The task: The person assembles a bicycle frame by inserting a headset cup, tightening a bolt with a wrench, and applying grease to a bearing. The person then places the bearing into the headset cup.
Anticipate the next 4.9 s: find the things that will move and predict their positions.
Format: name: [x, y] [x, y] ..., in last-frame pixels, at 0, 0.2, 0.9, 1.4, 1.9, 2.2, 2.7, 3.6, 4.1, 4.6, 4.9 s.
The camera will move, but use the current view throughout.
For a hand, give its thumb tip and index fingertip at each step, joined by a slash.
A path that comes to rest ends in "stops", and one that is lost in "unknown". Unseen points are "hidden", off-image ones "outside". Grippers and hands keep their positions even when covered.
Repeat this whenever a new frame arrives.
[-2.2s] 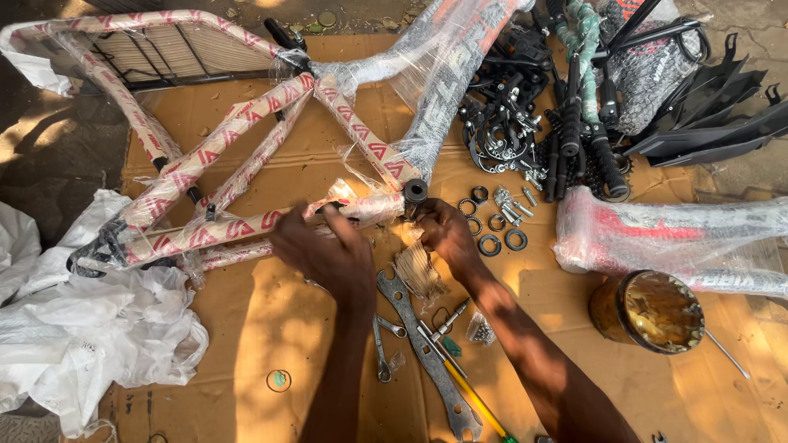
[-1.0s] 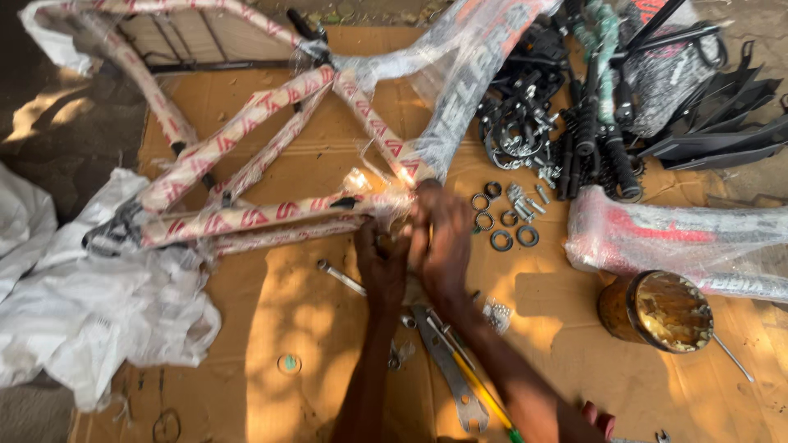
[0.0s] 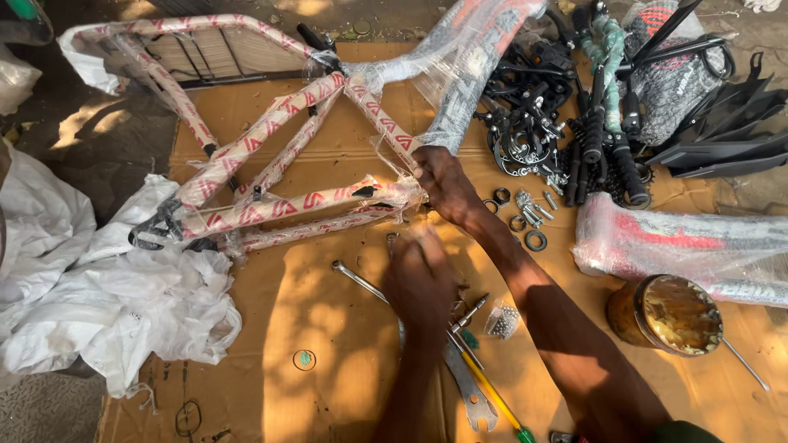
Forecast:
wrapped bicycle frame with rear rack: [373, 113] [375, 114] [375, 115] [376, 115] [374, 116] [375, 116] [375, 111] [359, 94] [377, 112] stops
crumpled plastic and paper wrapping: [401, 194] [401, 194] [405, 191] [405, 191] [407, 193] [407, 190] [408, 189] [399, 137] [435, 173] [462, 269] [400, 230]
left hand: [434, 243]/[426, 247] [383, 184]/[373, 162] [391, 204]/[376, 190] [379, 200]/[374, 189] [376, 182]/[368, 186] [375, 167]/[369, 181] [395, 192]/[379, 175] [393, 121]/[384, 121] [363, 190]/[352, 189] [358, 185]/[352, 186] [359, 173]/[353, 177]
right hand: [419, 172]/[417, 155] [450, 190]/[445, 186] [427, 204]/[429, 205] [423, 204]/[426, 199] [413, 209]/[417, 204] [413, 202]/[411, 204] [384, 321]/[386, 315] [389, 189]/[412, 154] [415, 181]/[409, 181] [466, 272]/[447, 275] [396, 252]/[399, 247]

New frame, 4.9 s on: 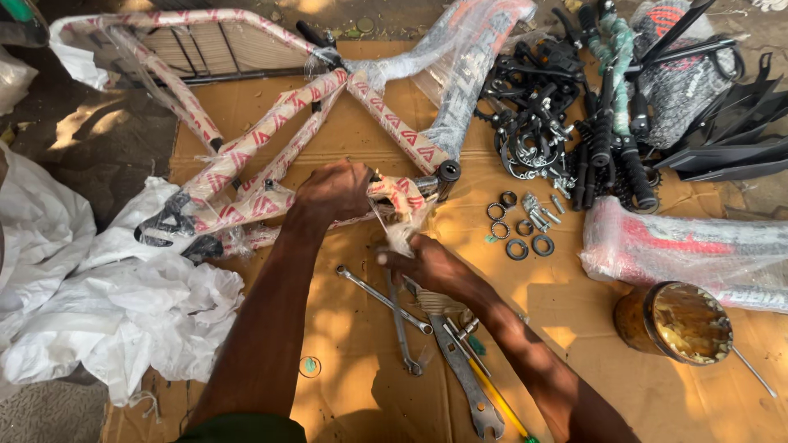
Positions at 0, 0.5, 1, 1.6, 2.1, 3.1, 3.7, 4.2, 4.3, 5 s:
wrapped bicycle frame with rear rack: [378, 111] [381, 111] [380, 110] [378, 112] [379, 108] [385, 96] [389, 121] stops
black threaded bearing cup: [449, 170] [449, 170] [449, 170] [449, 170] [449, 170] [468, 141] [464, 177] stops
crumpled plastic and paper wrapping: [404, 231] [409, 199] [546, 256] [364, 331] [398, 197] [447, 204] [421, 273] [565, 246] [465, 251] [419, 239]
silver offset ring wrench: [399, 317] [366, 312] stops
left hand: [362, 174]/[356, 179] [361, 191]/[353, 185] [373, 197]/[365, 181] [364, 187]/[360, 185] [365, 187]/[360, 187] [360, 195]/[365, 192] [373, 222]/[378, 228] [397, 226]/[378, 224] [403, 219]/[388, 204] [388, 189]/[367, 200]
right hand: [400, 255]/[403, 249] [414, 179]/[405, 188] [513, 266]/[505, 274] [384, 324]/[366, 311] [392, 214]/[391, 220] [433, 185]/[422, 182] [401, 298]/[399, 299] [531, 266]/[529, 262] [459, 264]/[473, 245] [409, 265]/[418, 240]

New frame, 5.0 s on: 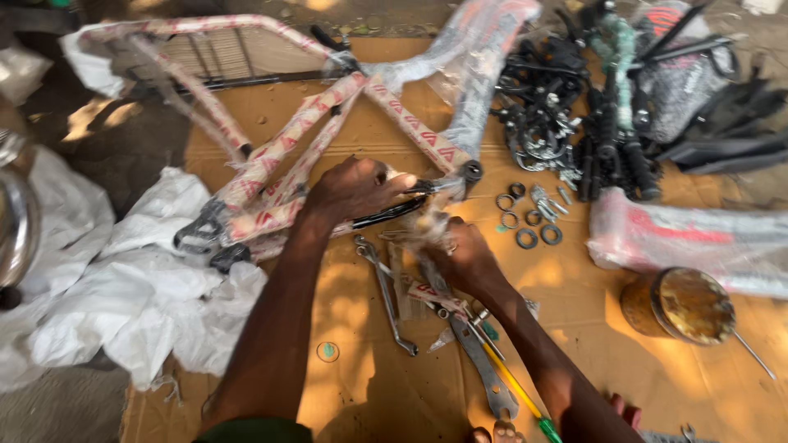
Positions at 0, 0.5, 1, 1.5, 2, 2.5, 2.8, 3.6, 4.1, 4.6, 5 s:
wrapped bicycle frame with rear rack: [399, 113] [399, 115] [398, 117] [398, 114] [364, 124] [357, 125] [358, 126] [362, 137] stops
black threaded bearing cup: [473, 170] [472, 170] [471, 170] [472, 171] [428, 191] [422, 190] [420, 192] [430, 203] [431, 200] [429, 180] [429, 194]
crumpled plastic and paper wrapping: [428, 230] [422, 243] [142, 436] [103, 405] stops
left hand: [400, 181]/[379, 192] [403, 182]/[377, 184] [414, 174]/[379, 191] [418, 196]/[385, 197] [344, 220]/[323, 213] [398, 211]/[372, 200] [399, 210]/[374, 205] [398, 225]/[381, 218] [393, 176]/[390, 170] [380, 172]/[400, 188] [394, 193]/[398, 191]
right hand: [420, 255]/[428, 231] [419, 272]/[417, 245] [148, 436]/[132, 369] [284, 375]/[269, 344] [469, 212]/[472, 183] [427, 183]/[440, 185] [422, 194]/[435, 179] [417, 209]/[433, 195] [428, 213]/[432, 186] [420, 201]/[433, 168] [612, 290]/[700, 257]

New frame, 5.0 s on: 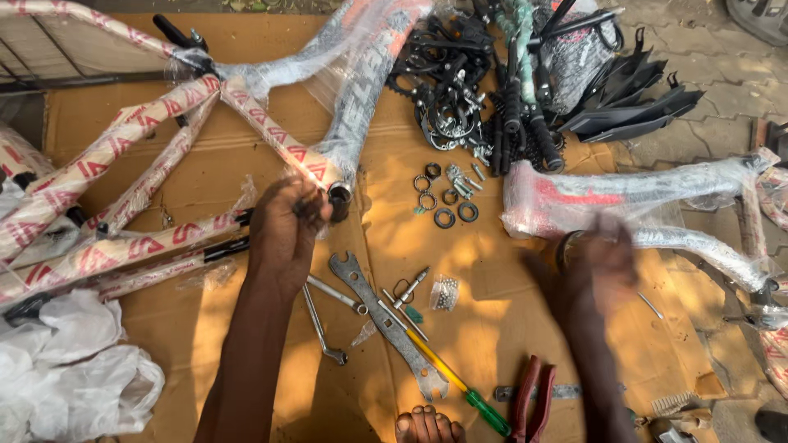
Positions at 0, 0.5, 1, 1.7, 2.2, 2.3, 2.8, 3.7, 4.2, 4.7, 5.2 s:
open tin of grease: [576, 256] [487, 253] [382, 237] [376, 265] [357, 246] [358, 252] [362, 259] [372, 256] [516, 263] stops
black threaded bearing cup: [330, 182] [326, 205] [313, 187] [335, 204] hidden hidden hidden hidden [339, 196] [375, 205] [377, 211]
left hand: [298, 184]/[304, 181] [304, 211]/[336, 179] [289, 195]/[319, 169] [306, 199]/[352, 198] [291, 194]/[324, 202] [291, 192]/[319, 196] [302, 193]/[325, 195] [310, 198]/[343, 212] [332, 211]/[338, 178] [352, 198]/[386, 191] [357, 204]/[388, 193]
right hand: [523, 259]/[593, 219] [470, 293]/[532, 215] [395, 305]/[443, 209] [400, 322]/[430, 216] [408, 299]/[399, 229] [411, 294]/[400, 235] [400, 294]/[397, 266] [382, 329]/[440, 197] [502, 293]/[566, 224] [507, 251]/[408, 198] [452, 259]/[402, 209]

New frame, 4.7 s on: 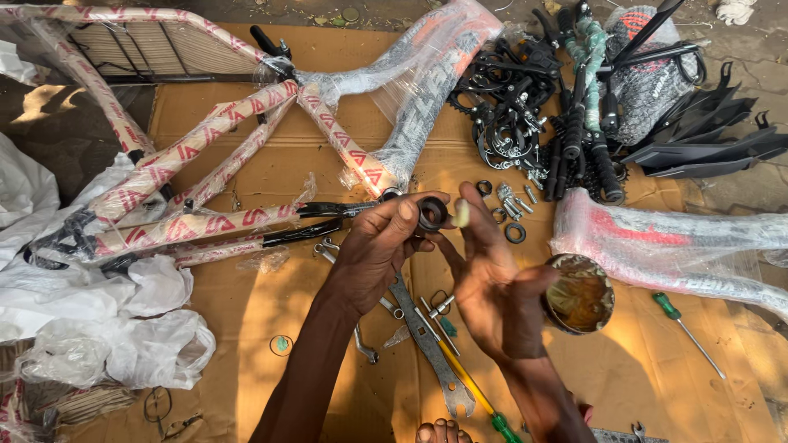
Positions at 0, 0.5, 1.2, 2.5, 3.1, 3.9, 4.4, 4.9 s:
black threaded bearing cup: [430, 214] [432, 220] [434, 218] [422, 214] [418, 215] [414, 209] [417, 212] [415, 224]
left hand: [410, 205]/[441, 202] [414, 211]/[444, 204] [416, 221]/[422, 204] [414, 230]/[419, 197] [418, 241]/[402, 210] [414, 232]/[405, 201] [418, 232]/[413, 201] [420, 246]/[405, 218]
right hand: [560, 275]/[463, 211] [502, 275]/[456, 222] [476, 287]/[449, 218] [434, 261]/[427, 215] [421, 286]/[424, 217] [440, 271]/[447, 207] [444, 273]/[442, 204] [493, 267]/[491, 236]

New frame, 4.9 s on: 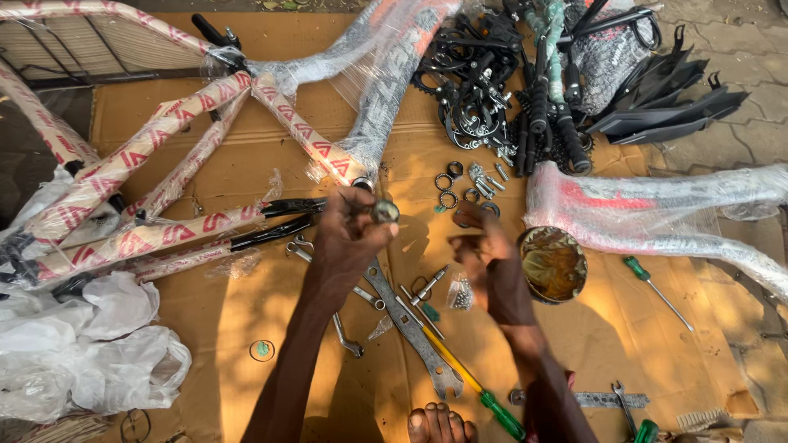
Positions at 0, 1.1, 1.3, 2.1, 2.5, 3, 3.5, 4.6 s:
small clear bag of ball bearings: [461, 293] [419, 235] [427, 252] hidden hidden hidden [426, 239] [395, 259]
left hand: [392, 233]/[375, 206] [427, 246]/[425, 224] [424, 240]/[425, 230] [414, 253]/[410, 251] [409, 253]/[404, 256] [416, 251]/[411, 245] [416, 240]/[419, 233] [356, 219]/[409, 205]
right hand: [468, 247]/[464, 216] [439, 240]/[443, 211] [441, 237]/[444, 212] [439, 252]/[423, 239] [428, 260]/[420, 252] [417, 253]/[414, 244] [450, 230]/[442, 232] [414, 264]/[407, 242]

